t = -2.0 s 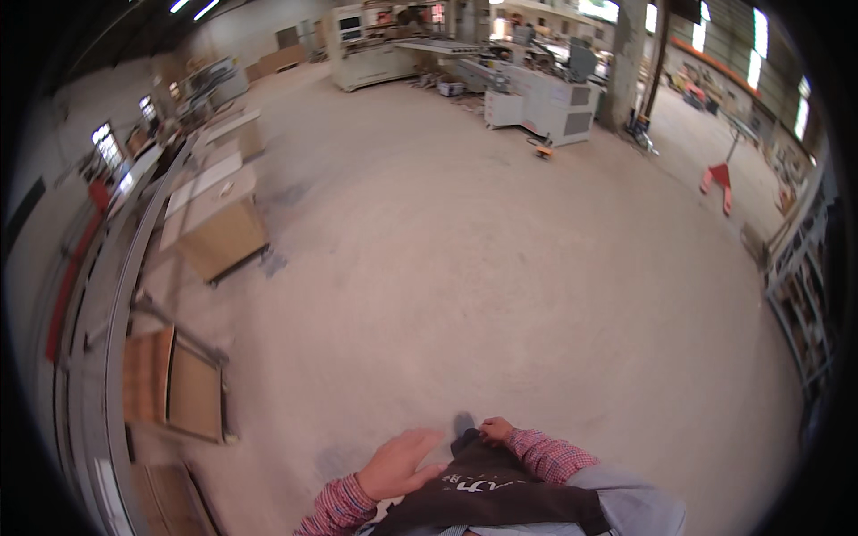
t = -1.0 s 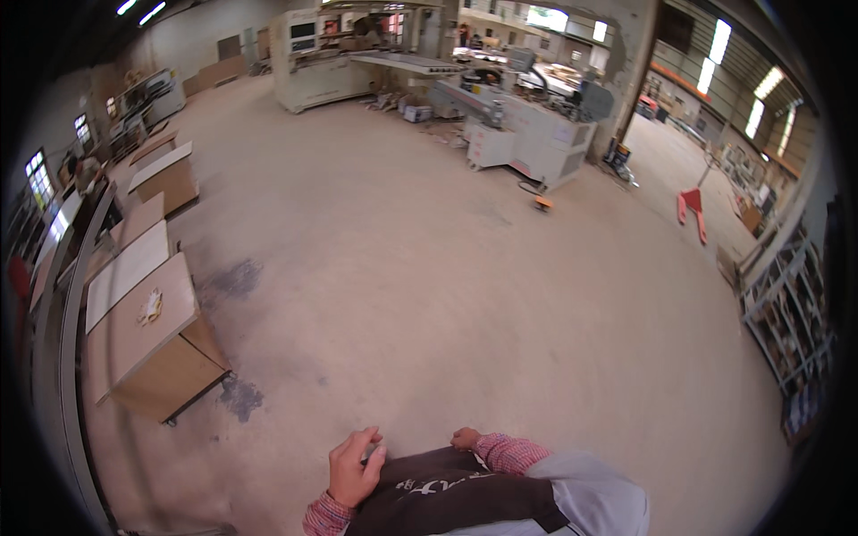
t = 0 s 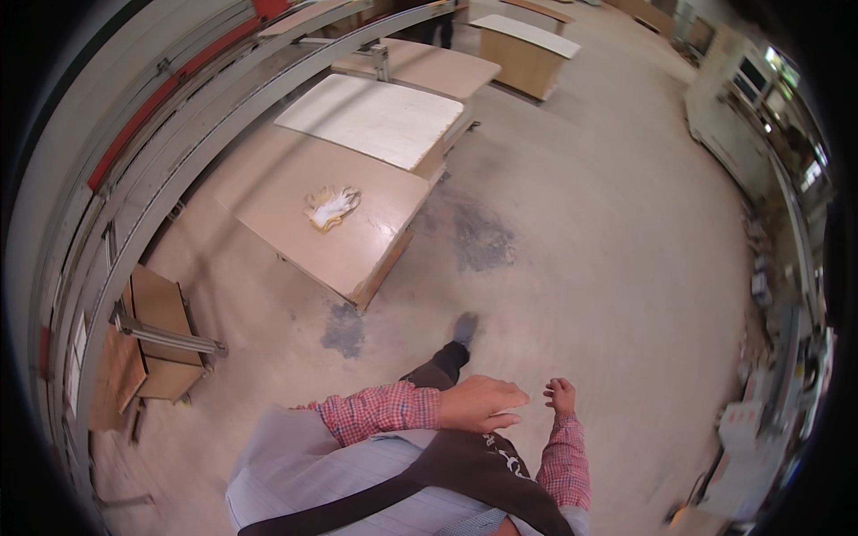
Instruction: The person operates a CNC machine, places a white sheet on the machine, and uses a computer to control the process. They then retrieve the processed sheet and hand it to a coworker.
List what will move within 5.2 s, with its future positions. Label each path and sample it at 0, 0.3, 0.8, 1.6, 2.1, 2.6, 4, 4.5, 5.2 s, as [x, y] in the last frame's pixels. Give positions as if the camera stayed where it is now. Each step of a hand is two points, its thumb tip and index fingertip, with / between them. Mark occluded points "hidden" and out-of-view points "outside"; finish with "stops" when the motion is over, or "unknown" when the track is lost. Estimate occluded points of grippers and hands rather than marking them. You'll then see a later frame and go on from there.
left hand: [513, 421]/[525, 402] [588, 284]/[590, 269] [596, 175]/[596, 167] [585, 92]/[582, 89] [555, 59]/[552, 57] [516, 23]/[510, 20] [438, 19]/[433, 22] [433, 12]/[426, 14] outside
right hand: [549, 384]/[545, 385] [567, 363]/[563, 367] [582, 279]/[579, 284] [591, 184]/[592, 186] [568, 127]/[568, 131] [540, 78]/[540, 80] [452, 31]/[455, 34] [427, 2]/[428, 3] [405, 10]/[405, 12]

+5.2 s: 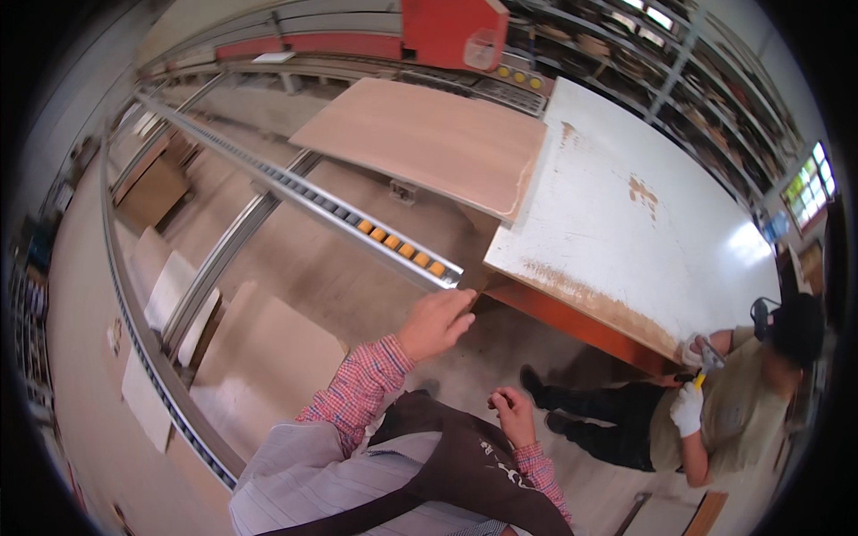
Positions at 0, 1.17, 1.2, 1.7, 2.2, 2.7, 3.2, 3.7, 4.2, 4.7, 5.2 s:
small white rectangular panel: [272, 58] [272, 58] [272, 58] [272, 58] [272, 58] [272, 58] [272, 58] [503, 104] [540, 131] [569, 185] [580, 213]
left hand: [470, 317]/[472, 293] [453, 267]/[445, 254] [454, 268]/[446, 256] [480, 202]/[476, 175] [476, 192]/[469, 168] [473, 195]/[466, 172] [473, 198]/[467, 177] [471, 199]/[465, 179] [485, 192]/[473, 167] [542, 179]/[548, 187] [549, 201]/[548, 204]
right hand: [496, 395]/[492, 397] [564, 277]/[557, 274] [563, 275]/[557, 271] [573, 256]/[569, 254] [569, 232]/[565, 230] [570, 192]/[566, 194] [566, 147]/[565, 151] [545, 119]/[541, 129] [573, 158]/[571, 159] [622, 250]/[616, 245] [619, 266]/[614, 270]

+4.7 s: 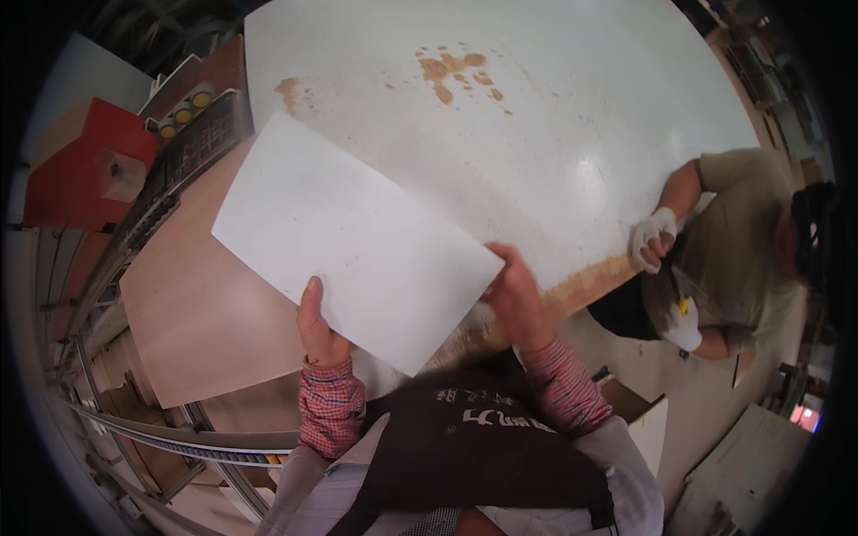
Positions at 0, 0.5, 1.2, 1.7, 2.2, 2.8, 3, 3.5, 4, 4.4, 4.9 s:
small white rectangular panel: [349, 241] [385, 267] [416, 270] [438, 275] [446, 276] [432, 249] [368, 141] [468, 279] stops
left hand: [314, 280]/[332, 256] [347, 304]/[352, 275] [372, 294]/[377, 268] [391, 302]/[389, 273] [401, 303]/[395, 271] [387, 294]/[367, 249] [375, 285]/[347, 239] [381, 275]/[414, 272] [387, 278]/[414, 272] [386, 275]/[413, 268] [382, 272]/[409, 262]
right hand: [493, 267]/[479, 245] [502, 300]/[497, 302] [517, 293]/[507, 298] [527, 293]/[525, 308] [526, 296]/[535, 312] [544, 283]/[526, 283] [574, 245]/[533, 241] [540, 257]/[511, 216] [524, 255]/[505, 225] [521, 255]/[504, 222] [527, 267]/[504, 225]

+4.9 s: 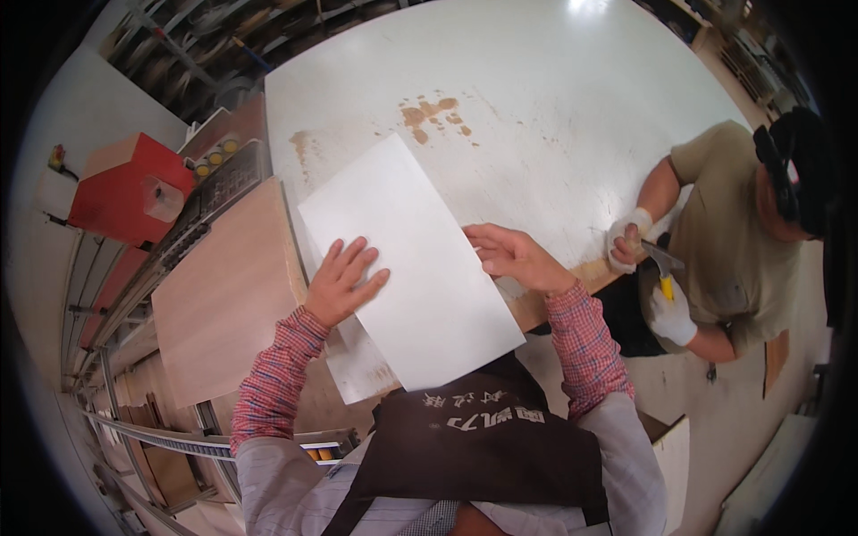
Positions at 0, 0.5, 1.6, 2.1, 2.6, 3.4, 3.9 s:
small white rectangular panel: [409, 261] [413, 262] [412, 271] [425, 187] [476, 242] [502, 204] [500, 193]
left hand: [365, 280]/[384, 269] [359, 271]/[376, 259] [353, 269]/[364, 251] [383, 255]/[385, 240] [434, 244]/[442, 242] [459, 214]/[470, 229] [382, 243]/[384, 241]
right hand: [480, 263]/[462, 232] [472, 248]/[450, 224] [502, 275]/[482, 273] [497, 235]/[496, 222] [529, 255]/[516, 255] [580, 266]/[572, 255] [513, 318]/[510, 313]

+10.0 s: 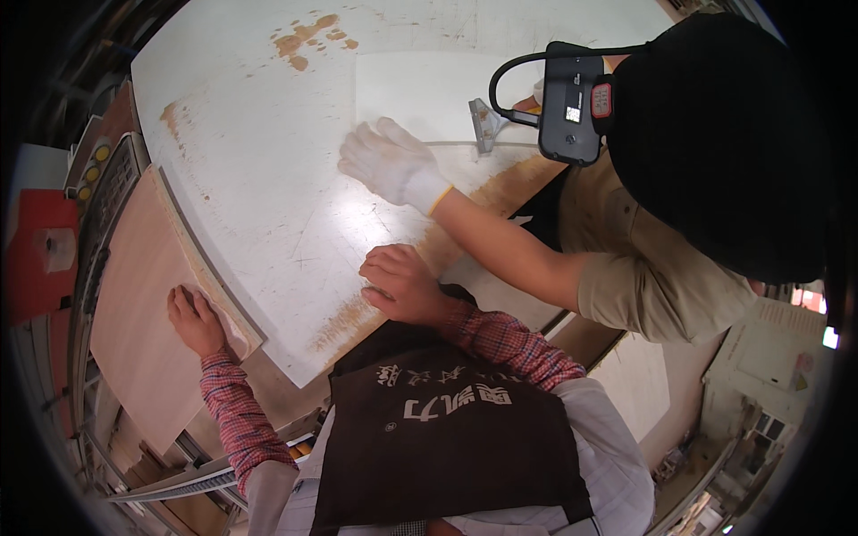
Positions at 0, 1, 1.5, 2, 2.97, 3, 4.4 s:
left hand: [193, 295]/[177, 286] [196, 295]/[179, 286] [196, 295]/[179, 286] [197, 296]/[180, 287] [185, 284]/[170, 277] [184, 281]/[168, 274] [531, 354]/[542, 345]
right hand: [369, 291]/[368, 278] [369, 291]/[368, 277] [370, 291]/[368, 277] [369, 290]/[367, 277] [355, 294]/[358, 280] [355, 293]/[358, 279] [552, 362]/[547, 363]

